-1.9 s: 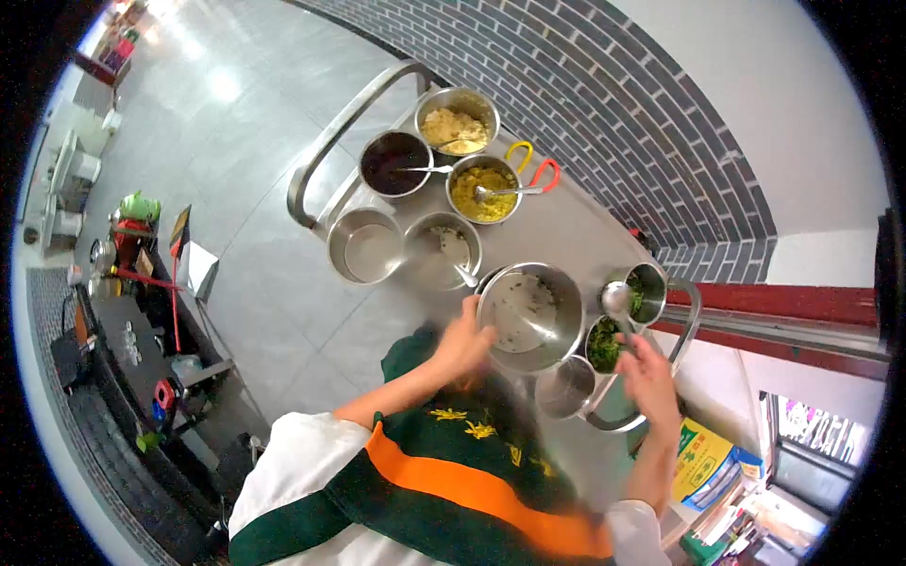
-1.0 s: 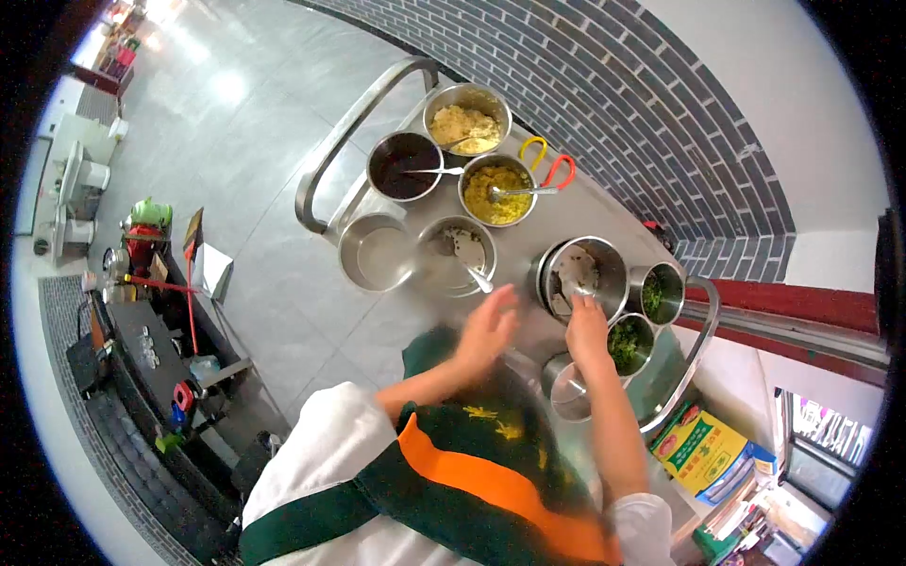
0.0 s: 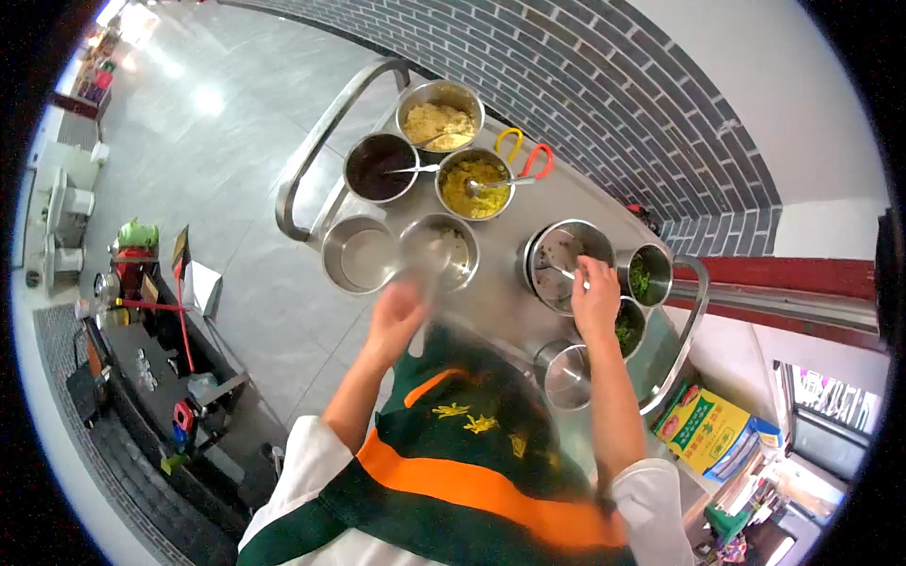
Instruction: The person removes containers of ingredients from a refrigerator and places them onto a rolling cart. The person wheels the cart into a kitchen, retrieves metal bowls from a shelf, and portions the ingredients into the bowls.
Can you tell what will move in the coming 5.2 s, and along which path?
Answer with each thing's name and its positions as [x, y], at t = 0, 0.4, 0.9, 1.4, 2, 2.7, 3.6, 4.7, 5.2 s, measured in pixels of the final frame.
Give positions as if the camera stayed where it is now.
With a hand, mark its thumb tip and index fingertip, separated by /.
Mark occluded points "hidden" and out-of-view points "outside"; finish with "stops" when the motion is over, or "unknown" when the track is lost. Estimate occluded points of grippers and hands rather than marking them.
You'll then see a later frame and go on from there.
large steel pot with herb residue: [572, 266] [572, 266] [572, 266] [572, 266] [588, 257] [605, 237] [607, 227] stops
long steel spoon: [563, 273] [592, 272] [592, 272] [592, 272] [592, 272] [600, 247] [600, 233] stops
steel serving spoon: [420, 304] [355, 289] [384, 254] stops
small steel pot: [568, 375] [568, 375] [563, 370] [526, 323] stops
wide steel pot for yellow pickles: [476, 184] [476, 184] [476, 184] [476, 184] [476, 184] [476, 184] [504, 188] [553, 288] [552, 295]
steel pickle spoon: [495, 184] [495, 184] [495, 184] [495, 184] [495, 184] [495, 184] [526, 190] [548, 332] [545, 344]
left hand: [421, 310]/[409, 302] [352, 298]/[343, 293] [338, 275]/[326, 275] [425, 294]/[421, 300] [340, 296]/[318, 287] [403, 252]/[391, 222] [471, 197]/[474, 185] [517, 314]/[516, 318] [513, 315]/[512, 322]
right hand: [580, 275]/[583, 261] [645, 319]/[647, 313] [581, 384]/[588, 391] [574, 314]/[581, 318] [598, 294]/[597, 296] [605, 276]/[602, 281] [581, 310]/[599, 298] [553, 337]/[548, 336] [553, 342]/[543, 346]

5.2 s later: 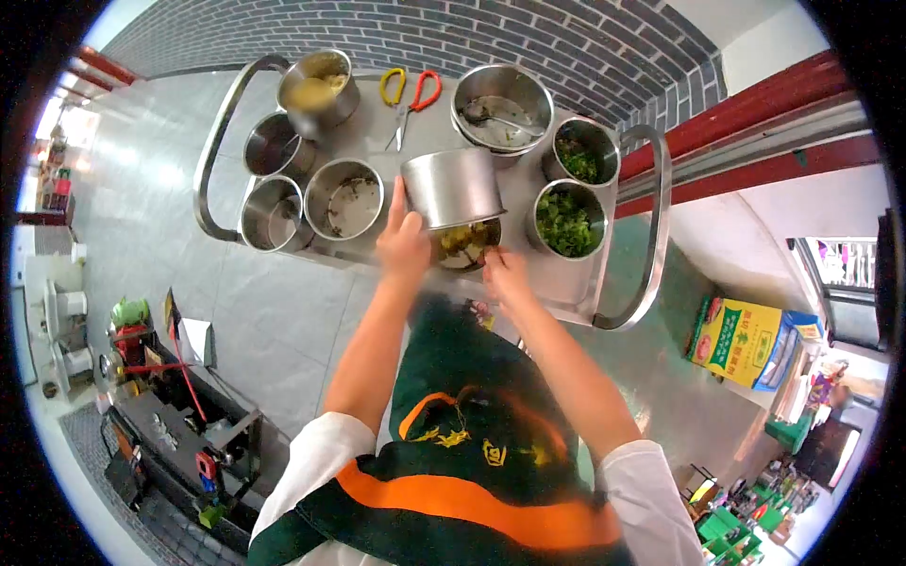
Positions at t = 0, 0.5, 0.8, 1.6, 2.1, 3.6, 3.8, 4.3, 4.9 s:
wide steel pot for yellow pickles: [452, 190] [430, 160] [436, 159] [445, 152] [452, 156] [461, 169] [464, 169] [434, 168] [451, 161]
left hand: [412, 225]/[409, 231] [397, 202]/[390, 186] [398, 207]/[384, 170] [410, 196]/[407, 191] [413, 202]/[408, 180] [420, 210]/[415, 201] [422, 213]/[419, 200] [396, 198]/[398, 181] [414, 205]/[413, 189]
right hand: [487, 251]/[477, 261] [469, 207]/[464, 188] [407, 195]/[398, 168] [454, 229]/[447, 212] [446, 190]/[447, 149] [443, 225]/[438, 199] [456, 194]/[457, 177] [458, 201]/[442, 183] [449, 165]/[447, 140]

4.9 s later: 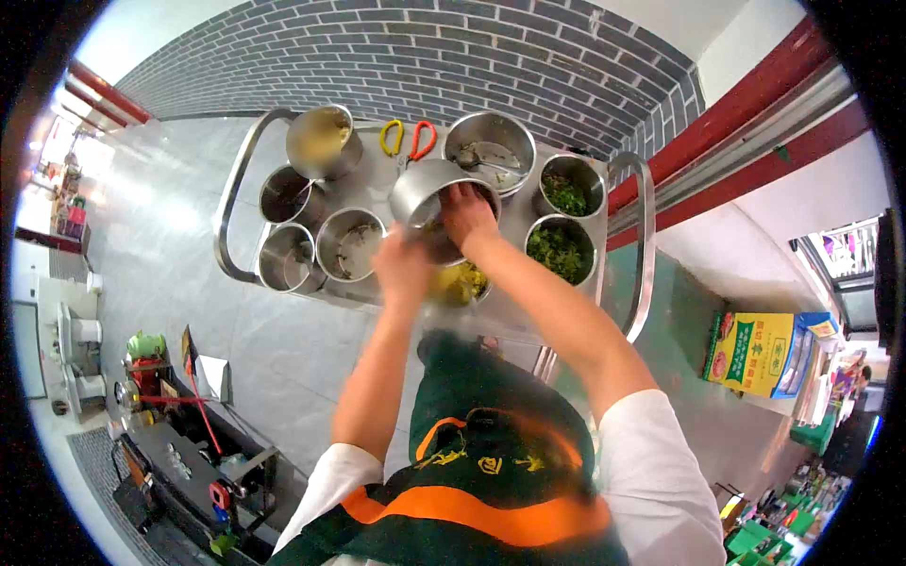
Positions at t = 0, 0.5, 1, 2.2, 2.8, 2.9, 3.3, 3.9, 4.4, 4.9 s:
long steel spoon: [487, 163] [487, 163] [487, 163] hidden [560, 145] [526, 149] [501, 166] stops
steel serving spoon: [306, 260] [306, 260] [306, 260] [306, 260] [306, 260] [306, 260] [306, 260] [297, 254] [456, 156] [494, 170]
wide steel pot for yellow pickles: [442, 207] [452, 204] [429, 198] [449, 125] [510, 156] [506, 154] [494, 158] stops
left hand: [411, 248]/[409, 233] [417, 247]/[412, 222] [398, 238]/[385, 215] [413, 154]/[416, 145] [471, 163]/[462, 168] [469, 163]/[459, 168] [358, 244]/[353, 238] [304, 266]/[295, 261] [447, 186]/[437, 184] [319, 183]/[314, 178]
right hand: [443, 210]/[440, 187] [447, 251]/[433, 240] [470, 264]/[465, 259] [489, 162]/[487, 148] [582, 162]/[581, 160] [545, 156]/[548, 158] [517, 153]/[524, 150] [451, 217]/[459, 212] [499, 206]/[504, 203] [472, 248]/[481, 250]

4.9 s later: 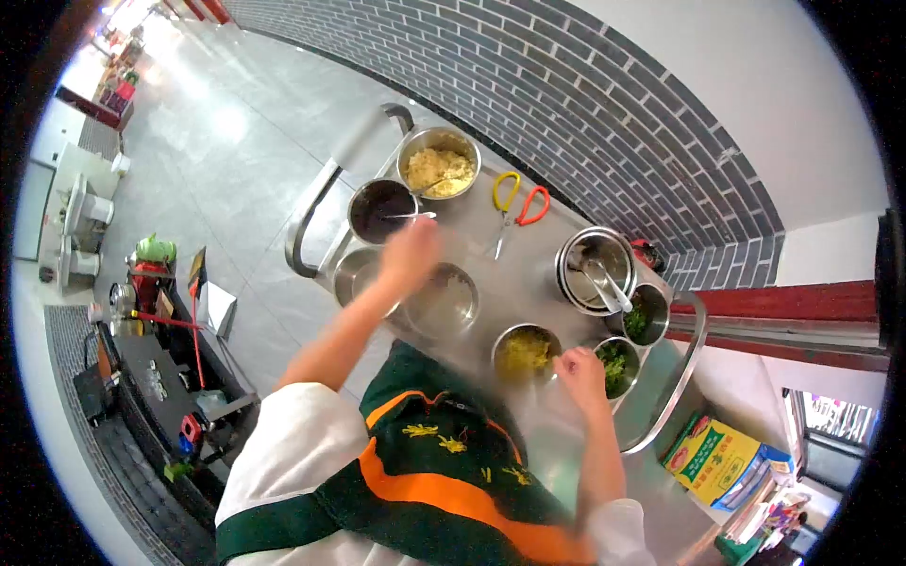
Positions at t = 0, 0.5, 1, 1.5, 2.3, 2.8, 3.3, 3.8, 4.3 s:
empty steel pot: [364, 280] [364, 280] [373, 285] [401, 294] [410, 300] [407, 295] [418, 303] stops
left hand: [437, 238]/[432, 228] [377, 184]/[378, 173] [347, 287]/[346, 275] [370, 298]/[370, 284] [380, 300]/[379, 285] [379, 287]/[381, 276] [388, 294]/[392, 281] [389, 172]/[379, 150] [410, 162]/[415, 162]
right hand: [558, 363]/[563, 365] [482, 321]/[491, 328] [461, 315]/[446, 325] [412, 313]/[415, 316] [504, 339]/[509, 323] [420, 313]/[426, 306] [463, 331]/[462, 330] [614, 373]/[625, 370] [562, 266]/[575, 248]

